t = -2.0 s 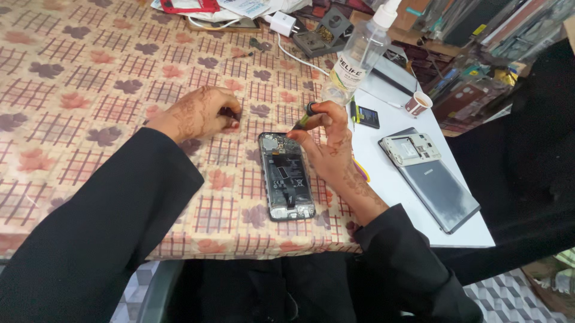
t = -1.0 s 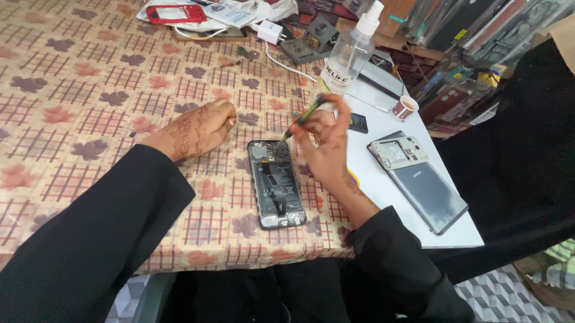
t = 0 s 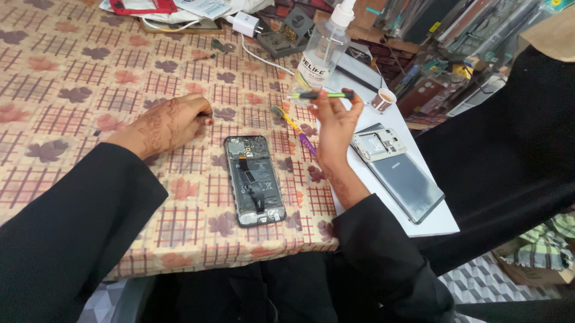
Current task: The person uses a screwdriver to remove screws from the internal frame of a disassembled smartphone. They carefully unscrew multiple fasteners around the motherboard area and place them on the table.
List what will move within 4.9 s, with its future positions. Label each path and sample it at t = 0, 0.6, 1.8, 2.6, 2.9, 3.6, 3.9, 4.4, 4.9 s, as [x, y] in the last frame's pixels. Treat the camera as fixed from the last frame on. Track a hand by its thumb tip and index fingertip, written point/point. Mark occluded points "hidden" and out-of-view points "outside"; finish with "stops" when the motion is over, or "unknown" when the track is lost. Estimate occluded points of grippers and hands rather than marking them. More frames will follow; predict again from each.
green and black screwdriver: [322, 95] [279, 112] [273, 113] [270, 116] [276, 115] [249, 136] [248, 135] [278, 124] [305, 124]
left hand: [205, 129]/[205, 120] [224, 140]/[223, 130] [228, 151]/[236, 140] [206, 148]/[207, 137] [205, 151]/[208, 136] [201, 128]/[201, 118] [201, 128]/[201, 118] [226, 151]/[215, 132] [231, 183]/[236, 136]
right hand: [324, 94]/[342, 89] [276, 116]/[299, 86] [260, 132]/[290, 88] [267, 126]/[286, 98] [270, 122]/[296, 97] [252, 139]/[264, 129] [252, 139]/[262, 127] [274, 123]/[295, 108] [299, 125]/[325, 98]

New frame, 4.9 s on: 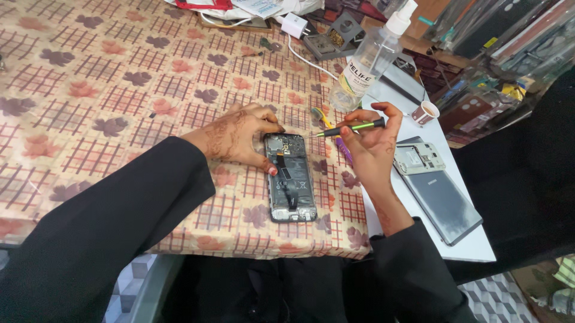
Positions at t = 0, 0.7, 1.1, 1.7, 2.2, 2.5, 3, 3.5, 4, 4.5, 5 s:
green and black screwdriver: [349, 128] [357, 131] [365, 126] [365, 131] [362, 135] [361, 136] [364, 135] [370, 135] [370, 134] [362, 136] [361, 136]
left hand: [269, 178]/[278, 133] [259, 196]/[288, 130] [266, 206]/[281, 134] [269, 201]/[290, 119] [269, 201]/[292, 118] [269, 201]/[292, 118] [271, 203]/[293, 116] [269, 204]/[294, 110] [273, 203]/[290, 116] [274, 203]/[299, 105] [269, 198]/[294, 119]
right hand: [343, 129]/[373, 104] [352, 132]/[383, 108] [364, 127]/[398, 109] [362, 132]/[396, 111] [357, 136]/[389, 112] [354, 137]/[386, 113] [358, 135]/[391, 113] [368, 137]/[403, 114] [371, 135]/[403, 113] [361, 137]/[395, 109] [357, 136]/[391, 113]

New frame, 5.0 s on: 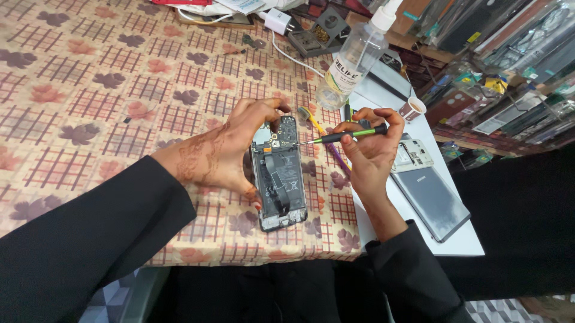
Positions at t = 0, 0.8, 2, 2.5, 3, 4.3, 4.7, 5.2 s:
green and black screwdriver: [347, 135] [342, 132] [336, 126] [323, 119] [326, 107] [320, 110] [324, 114] [322, 116]
left hand: [255, 203]/[278, 121] [328, 183]/[326, 157] [385, 268]/[384, 216] [331, 161]/[325, 109] [263, 189]/[270, 139] stops
right hand: [343, 136]/[376, 112] [328, 137]/[354, 110] [334, 126]/[368, 100] [310, 146]/[347, 98] [306, 125]/[355, 83] [302, 129]/[347, 83] [306, 134]/[352, 89] [303, 135]/[347, 91]

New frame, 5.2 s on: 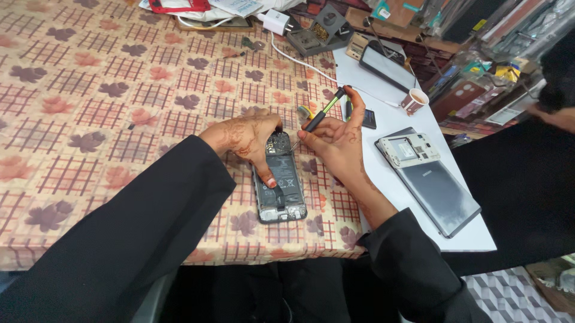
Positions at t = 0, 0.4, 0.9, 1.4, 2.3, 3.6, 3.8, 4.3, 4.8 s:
green and black screwdriver: [322, 114] [322, 114] [324, 113] [333, 110] [362, 116] stops
opened smartphone with exposed battery: [279, 177] [280, 177] [279, 178] [278, 178] [291, 168] stops
left hand: [267, 186]/[275, 137] [268, 187]/[275, 136] [286, 154]/[281, 126] [271, 192]/[268, 132] [298, 150]/[310, 122] [299, 149]/[309, 123] [298, 150]/[309, 124] [303, 150]/[310, 124] [309, 148]/[302, 119]
right hand: [303, 134]/[346, 88] [303, 135]/[346, 89] [304, 133]/[347, 88] [312, 126]/[362, 85] [333, 123]/[404, 88] [333, 124]/[398, 86] stops

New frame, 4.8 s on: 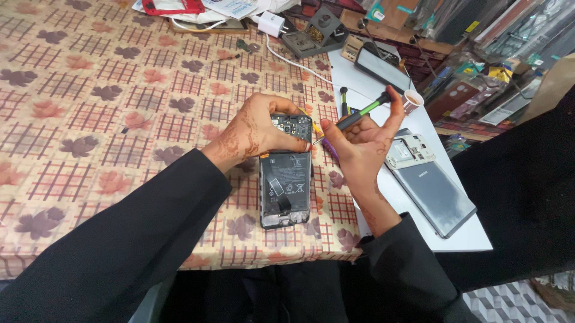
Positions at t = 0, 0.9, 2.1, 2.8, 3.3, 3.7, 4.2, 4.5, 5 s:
right hand: [327, 124]/[388, 88] [322, 133]/[394, 102] [325, 129]/[394, 93] [333, 121]/[405, 95] [323, 129]/[391, 97] [324, 129]/[392, 96] [318, 133]/[387, 99] [320, 131]/[388, 101] [322, 129]/[391, 97]

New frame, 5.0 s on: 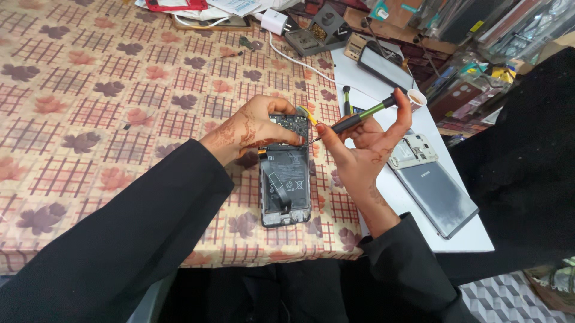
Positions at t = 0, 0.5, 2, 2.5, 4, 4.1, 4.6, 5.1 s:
green and black screwdriver: [355, 120] [355, 121] [318, 121] [316, 124] [314, 124] [312, 124] [312, 126] [317, 125]
left hand: [299, 142]/[300, 123] [297, 143]/[299, 124] [291, 148]/[283, 127] [286, 153]/[287, 127] stops
right hand: [325, 128]/[395, 95] [325, 128]/[394, 96] [312, 125]/[336, 91] [302, 138]/[330, 106] [315, 132]/[347, 92] [314, 133]/[330, 97] [314, 136]/[330, 99] [313, 135]/[336, 101]

